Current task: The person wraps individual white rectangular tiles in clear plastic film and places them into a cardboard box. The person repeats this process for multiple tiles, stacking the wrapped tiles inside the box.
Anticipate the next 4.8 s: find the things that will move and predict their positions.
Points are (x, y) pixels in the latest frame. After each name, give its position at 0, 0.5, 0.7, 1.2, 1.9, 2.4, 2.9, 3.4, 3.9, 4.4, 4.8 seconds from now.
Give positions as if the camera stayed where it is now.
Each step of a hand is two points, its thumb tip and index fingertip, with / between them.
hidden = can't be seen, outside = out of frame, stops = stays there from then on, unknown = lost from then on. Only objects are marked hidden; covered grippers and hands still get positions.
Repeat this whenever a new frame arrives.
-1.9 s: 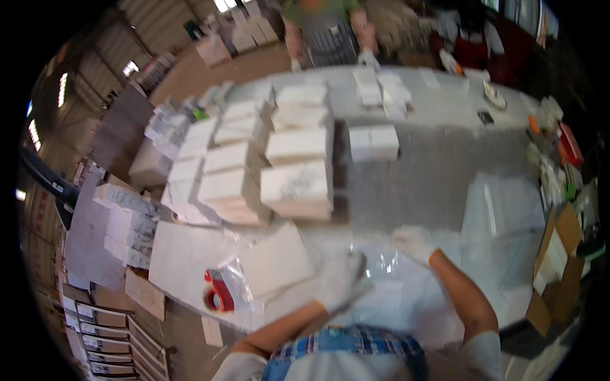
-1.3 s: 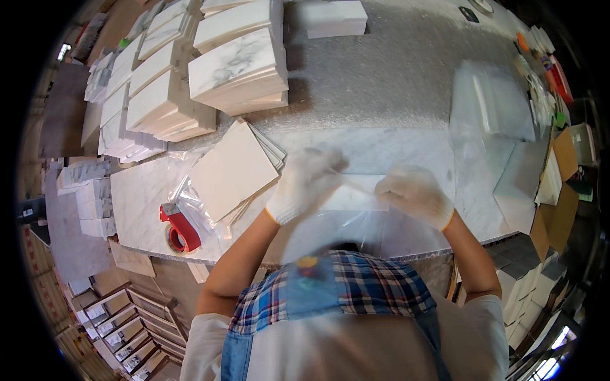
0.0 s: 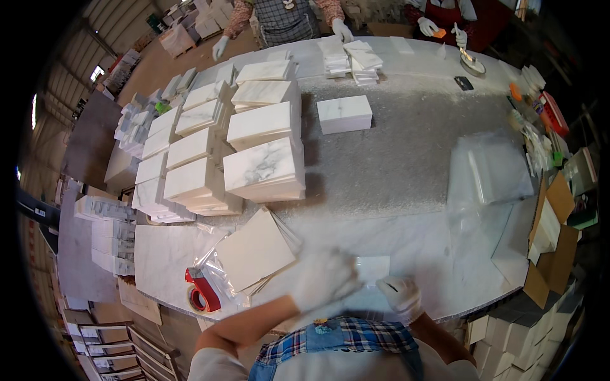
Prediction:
clear plastic film: (368, 284) (350, 284) (352, 284) (351, 287) (358, 298) (349, 295) (354, 303) (358, 305) (359, 320) (361, 232) (352, 242)
small bunch of white marble tiles: (344, 110) (346, 113) (344, 113) (347, 109) (365, 268) (365, 268) (360, 271) stops
left hand: (357, 277)/(353, 266) (342, 124)/(341, 96) (337, 125)/(337, 101) (341, 120)/(341, 101) (354, 284)/(360, 248) (356, 285)/(360, 247) (319, 278)/(318, 265) (329, 311)/(338, 306) (340, 312)/(347, 299) (344, 243)/(339, 250) (342, 240)/(338, 243)
right hand: (385, 288)/(381, 283) (380, 295)/(374, 287) (379, 297)/(373, 289) (379, 296)/(374, 289) (385, 307)/(382, 298) (366, 336)/(374, 326) (363, 348)/(358, 346) (363, 334)/(357, 331) (376, 340)/(366, 333) (404, 191)/(396, 182) (371, 234)/(379, 214)

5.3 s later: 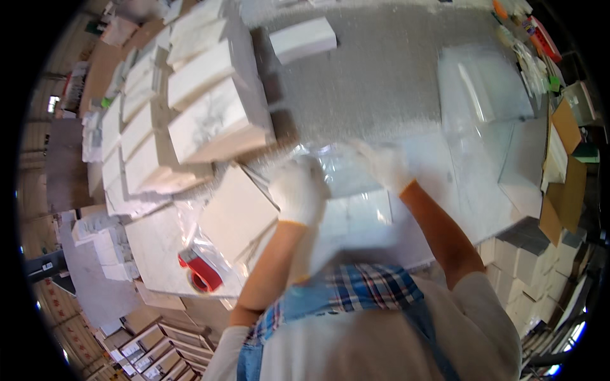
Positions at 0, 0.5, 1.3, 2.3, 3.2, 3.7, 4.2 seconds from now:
clear plastic film: (345, 171) (341, 186) (348, 180) (332, 166) (355, 225) (361, 269) (356, 235)
small bunch of white marble tiles: (302, 37) (306, 42) (345, 61) (364, 206) (357, 210) stops
left hand: (317, 165)/(308, 161) (302, 55)/(299, 25) (329, 86)/(333, 49) (367, 224)/(363, 181) (356, 215)/(352, 182) (338, 279)/(343, 274) (340, 273)/(337, 267)
right hand: (355, 160)/(355, 143) (356, 158)/(356, 152) (352, 153)/(350, 143) (343, 145)/(339, 135) (383, 231)/(371, 217) (384, 312)/(378, 306) (370, 274)/(371, 270)

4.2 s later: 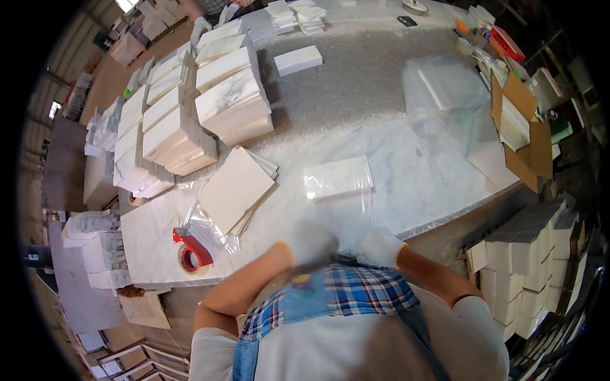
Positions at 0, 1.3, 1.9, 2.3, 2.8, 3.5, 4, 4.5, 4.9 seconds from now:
clear plastic film: (343, 211) (337, 207) (333, 211) (341, 210) (336, 206) (341, 216) (354, 204) (341, 151) (346, 160)
small bunch of white marble tiles: (297, 59) (301, 55) (298, 65) (301, 63) (337, 125) (345, 175) (340, 177) stops
left hand: (330, 244)/(327, 240) (293, 61)/(293, 48) (293, 76)/(290, 57) (298, 71)/(293, 54) (329, 142)/(330, 112) (346, 192)/(341, 157) (329, 219)/(331, 165) (318, 146)/(320, 150) (323, 152)/(324, 162)
right hand: (360, 254)/(360, 253) (347, 247)/(342, 245) (349, 252)/(344, 250) (350, 249)/(345, 247) (348, 246)/(347, 242) (350, 249)/(350, 248) (384, 203)/(376, 198) (339, 111)/(342, 114) (326, 87)/(318, 70)

